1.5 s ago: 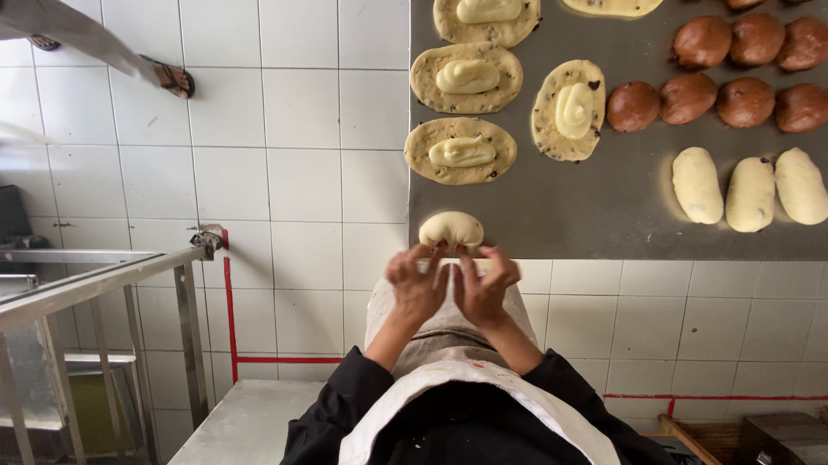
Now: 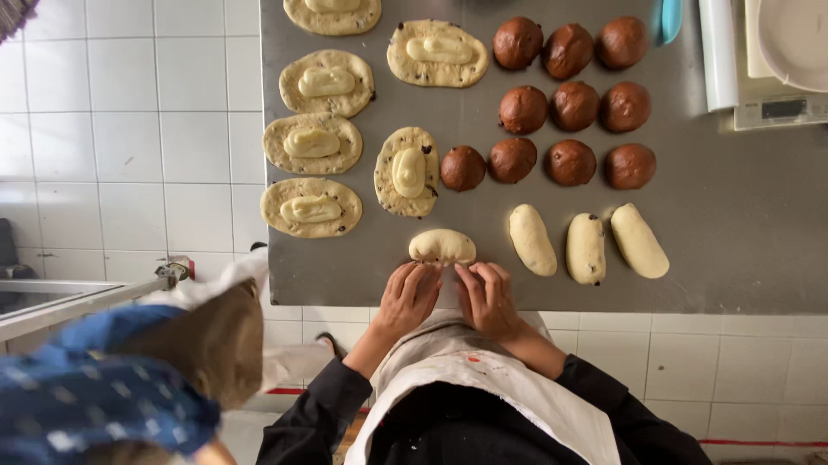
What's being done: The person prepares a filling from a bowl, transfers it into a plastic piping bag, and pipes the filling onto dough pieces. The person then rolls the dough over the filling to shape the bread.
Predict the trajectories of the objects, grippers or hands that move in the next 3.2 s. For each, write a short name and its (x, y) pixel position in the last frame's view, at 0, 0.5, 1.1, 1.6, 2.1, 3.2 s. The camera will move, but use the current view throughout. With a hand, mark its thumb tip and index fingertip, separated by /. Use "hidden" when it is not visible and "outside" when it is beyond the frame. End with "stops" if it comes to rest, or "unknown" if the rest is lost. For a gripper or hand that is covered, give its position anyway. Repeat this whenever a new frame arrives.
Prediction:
pale filled dough roll: (442, 247) (436, 264) (441, 271) (447, 298) (441, 283) (443, 282)
left hand: (437, 281)/(436, 266) (440, 306)/(435, 279) (439, 290)/(423, 243) (436, 318)/(437, 277) (438, 306)/(434, 269) (417, 286)/(412, 283)
right hand: (456, 281)/(459, 261) (452, 302)/(449, 279) (442, 297)/(479, 240) (449, 313)/(457, 265) (456, 310)/(454, 264) (468, 273)/(466, 265)

